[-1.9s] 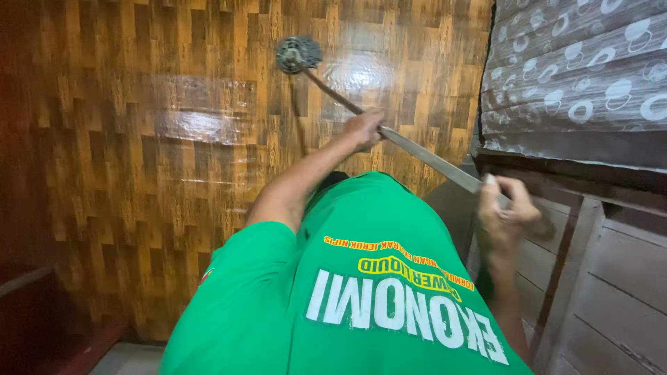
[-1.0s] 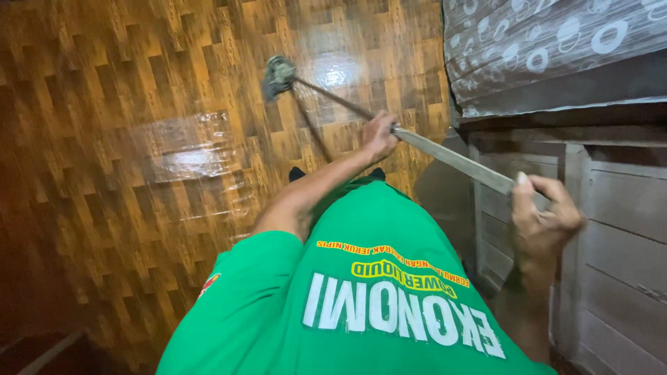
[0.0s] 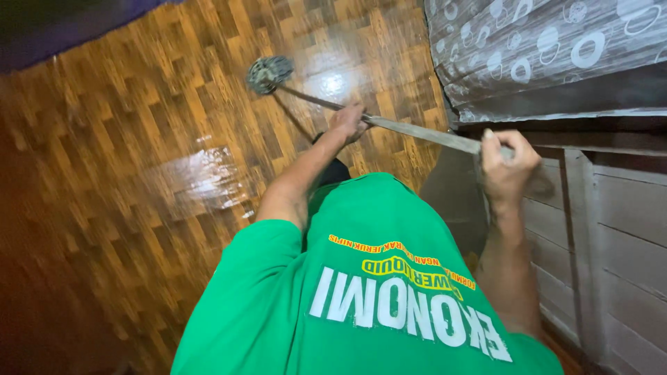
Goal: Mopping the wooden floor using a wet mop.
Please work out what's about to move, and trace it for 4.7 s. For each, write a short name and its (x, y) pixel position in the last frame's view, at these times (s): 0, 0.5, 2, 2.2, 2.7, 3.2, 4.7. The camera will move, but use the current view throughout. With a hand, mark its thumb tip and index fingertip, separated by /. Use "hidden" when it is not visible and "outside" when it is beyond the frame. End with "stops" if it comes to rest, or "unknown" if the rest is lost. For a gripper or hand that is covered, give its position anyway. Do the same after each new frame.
long-handled spin mop with round grey head: (371, 120) (285, 79) (323, 63) (282, 72) (282, 73) (391, 49) (250, 90)
left hand: (372, 124)/(364, 117) (292, 91)/(282, 87) (329, 76)/(323, 69) (289, 85)/(282, 81) (286, 87)/(284, 79) (406, 58)/(394, 56) (256, 102)/(253, 97)
right hand: (491, 132)/(490, 141) (364, 39)/(370, 49) (446, 39)/(446, 45) (374, 36)/(378, 43) (368, 37)/(373, 45) (506, 86)/(506, 92) (311, 50)/(319, 54)

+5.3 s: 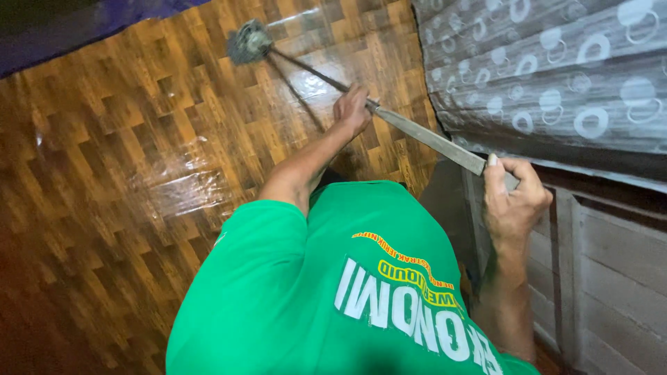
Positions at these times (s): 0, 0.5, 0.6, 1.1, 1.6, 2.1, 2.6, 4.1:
long-handled spin mop with round grey head: (377, 109) (449, 106) (444, 104) (377, 92) (289, 120) (356, 117) (467, 120) (281, 157)
left hand: (367, 103)/(367, 97) (427, 103)/(439, 89) (424, 101)/(436, 89) (362, 96)/(365, 90) (281, 122)/(282, 112) (348, 113)/(347, 104) (458, 113)/(453, 105) (286, 156)/(278, 146)
right hand: (495, 160)/(497, 165) (530, 185)/(533, 190) (534, 183)/(536, 190) (495, 138)/(497, 144) (381, 133)/(387, 132) (475, 149)/(479, 150) (556, 210)/(557, 215) (369, 152)/(373, 149)

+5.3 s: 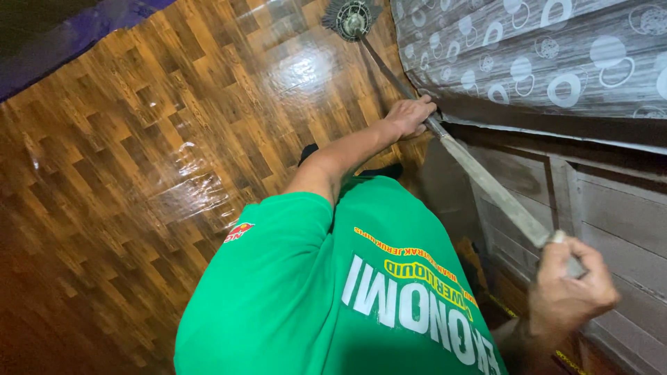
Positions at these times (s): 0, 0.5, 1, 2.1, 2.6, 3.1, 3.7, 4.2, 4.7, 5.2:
long-handled spin mop with round grey head: (438, 128) (362, 110) (264, 137) (436, 135) (431, 135) (305, 142) (239, 194) (339, 218) (343, 227) (185, 242)
left hand: (421, 127)/(430, 112) (352, 110)/(357, 103) (265, 136)/(263, 131) (425, 131)/(432, 120) (417, 135)/(423, 125) (306, 141)/(305, 137) (243, 171)/(240, 167) (347, 199)/(348, 192) (321, 242)/(323, 235) (203, 229)/(205, 224)
right hand: (564, 249)/(565, 245) (521, 150)/(515, 151) (362, 123)/(368, 124) (562, 262)/(558, 261) (603, 243)/(592, 246) (438, 142)/(437, 149) (304, 214)/(310, 207) (450, 329)/(457, 322) (446, 314)/(452, 309) (260, 279)/(266, 278)

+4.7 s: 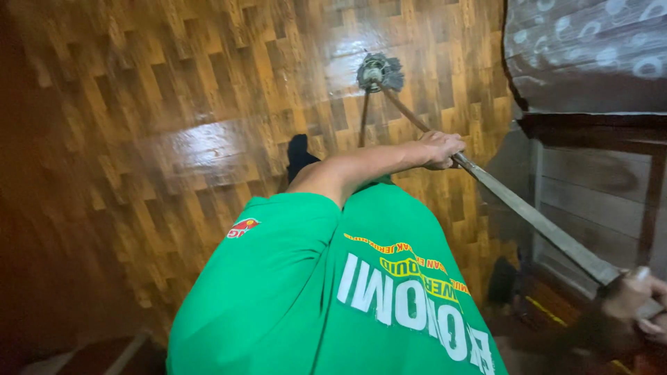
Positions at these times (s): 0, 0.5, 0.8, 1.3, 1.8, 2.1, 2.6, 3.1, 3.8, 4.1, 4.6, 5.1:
long-handled spin mop with round grey head: (465, 162) (311, 135) (199, 153) (273, 200) (297, 203) (225, 192) (93, 182) (65, 228) (129, 270) (71, 247) outside outside
left hand: (454, 165)/(457, 158) (310, 138)/(313, 134) (214, 146)/(213, 140) (293, 180)/(289, 168) (310, 202)/(307, 193) (245, 184)/(247, 179) (128, 178)/(128, 172) (108, 204)/(99, 203) (159, 257)/(161, 249) (92, 242)/(95, 233) outside outside
right hand: (556, 272)/(562, 268) (439, 157)/(439, 161) (260, 169)/(270, 165) (348, 286)/(350, 280) (393, 316)/(402, 317) (284, 279)/(290, 273) (130, 206)/(139, 207) (95, 275)/(106, 273) outside (107, 331)/(117, 330) outside outside

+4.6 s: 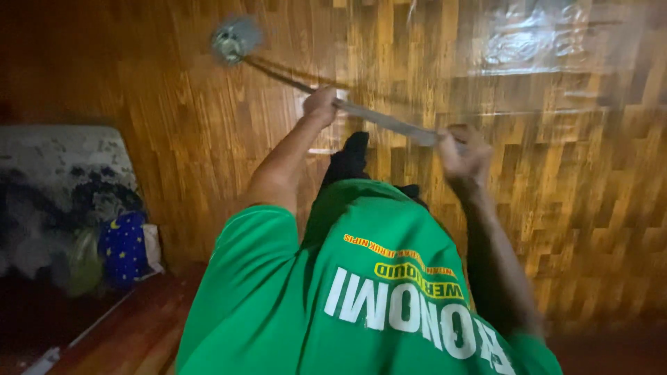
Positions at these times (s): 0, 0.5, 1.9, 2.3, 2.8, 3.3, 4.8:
long-handled spin mop with round grey head: (343, 105) (354, 129) (203, 81) (179, 81) (301, 94) (303, 78) (168, 26)
left hand: (339, 99)/(336, 99) (352, 120)/(351, 117) (227, 83)/(222, 75) (203, 79)/(204, 75) (327, 104)/(319, 97) (314, 93)/(314, 86) (220, 46)/(220, 37)
right hand: (446, 135)/(445, 134) (459, 181)/(459, 182) (260, 86)/(265, 90) (228, 83)/(227, 82) (405, 146)/(411, 145) (435, 119)/(429, 126) (124, 111)/(149, 122)

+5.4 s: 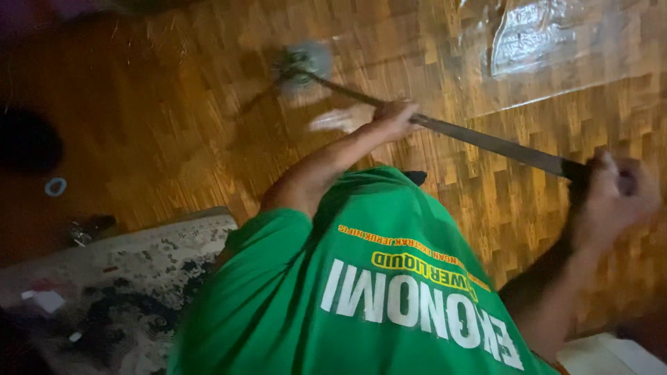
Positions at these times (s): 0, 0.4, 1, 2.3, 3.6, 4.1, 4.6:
long-handled spin mop with round grey head: (421, 120) (356, 132) (409, 156) (435, 159) (574, 200) (551, 131) (574, 225)
left hand: (422, 130)/(415, 119) (352, 131)/(353, 118) (394, 155)/(397, 145) (402, 146)/(403, 146) (533, 195)/(536, 192) (506, 133)/(506, 126) (541, 228)/(537, 218)
right hand: (610, 169)/(602, 170) (477, 137)/(464, 136) (545, 209)/(535, 206) (549, 202)/(533, 198) (647, 322)/(632, 317) (624, 229)/(609, 227) outside/(621, 368)

